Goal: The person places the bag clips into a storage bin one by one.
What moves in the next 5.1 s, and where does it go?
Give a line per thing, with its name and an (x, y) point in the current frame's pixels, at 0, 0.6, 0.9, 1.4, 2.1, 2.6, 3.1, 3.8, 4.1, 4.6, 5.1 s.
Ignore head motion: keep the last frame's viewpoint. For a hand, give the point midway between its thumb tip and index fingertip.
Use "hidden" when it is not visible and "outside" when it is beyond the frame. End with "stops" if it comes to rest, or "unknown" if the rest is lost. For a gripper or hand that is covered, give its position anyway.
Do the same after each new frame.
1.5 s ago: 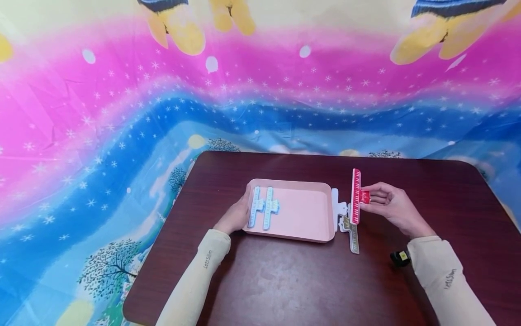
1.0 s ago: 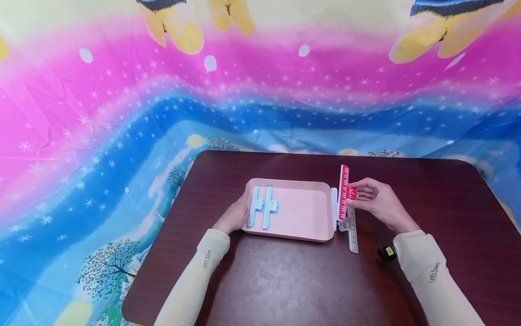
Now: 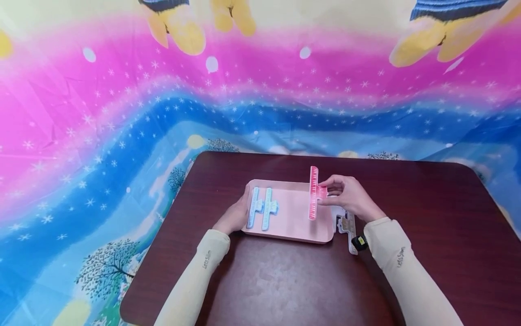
red piano-key bag clip: (316, 193) (300, 192) (294, 193) (284, 197) (284, 201) (283, 202) (284, 206) stops
right hand: (321, 196) (306, 195) (298, 196) (290, 200) (291, 204) (289, 206) (290, 209) (289, 210) (289, 211) (293, 206) (327, 194)

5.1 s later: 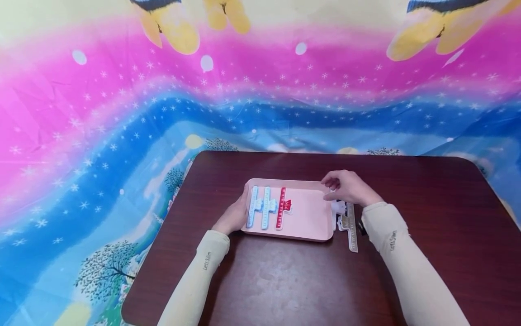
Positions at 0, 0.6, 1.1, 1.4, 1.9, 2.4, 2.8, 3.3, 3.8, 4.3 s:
black and white piano-key bag clip: (335, 208) (335, 208) (337, 208) (337, 207) (339, 203) (343, 193) (346, 190) (346, 187) (349, 184) (347, 182)
right hand: (326, 192) (345, 203) (342, 207) (342, 209) (344, 204) (350, 196) (353, 192) (352, 187) stops

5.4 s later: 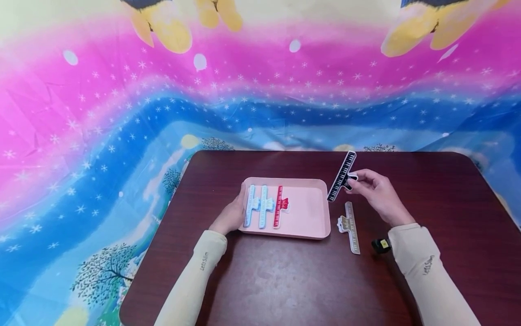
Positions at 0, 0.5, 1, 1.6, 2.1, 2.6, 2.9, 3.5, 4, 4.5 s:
black and white piano-key bag clip: (344, 177) (340, 181) (332, 186) (315, 190) (303, 195) (298, 202) (296, 206) stops
right hand: (352, 180) (350, 179) (343, 183) (324, 188) (310, 192) (307, 199) (304, 202) (303, 205) (303, 205) (308, 201)

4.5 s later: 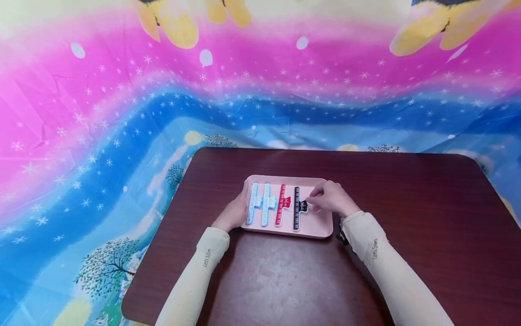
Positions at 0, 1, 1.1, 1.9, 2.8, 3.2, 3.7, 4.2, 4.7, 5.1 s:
pale yellow bag clip: (352, 224) (352, 224) (354, 227) (351, 209) (352, 202) (347, 200) (341, 200) (335, 198) (330, 197) (326, 198)
right hand: (312, 200) (347, 215) (347, 222) (353, 205) (357, 198) (353, 196) (348, 195) (343, 195) (337, 194) (333, 195)

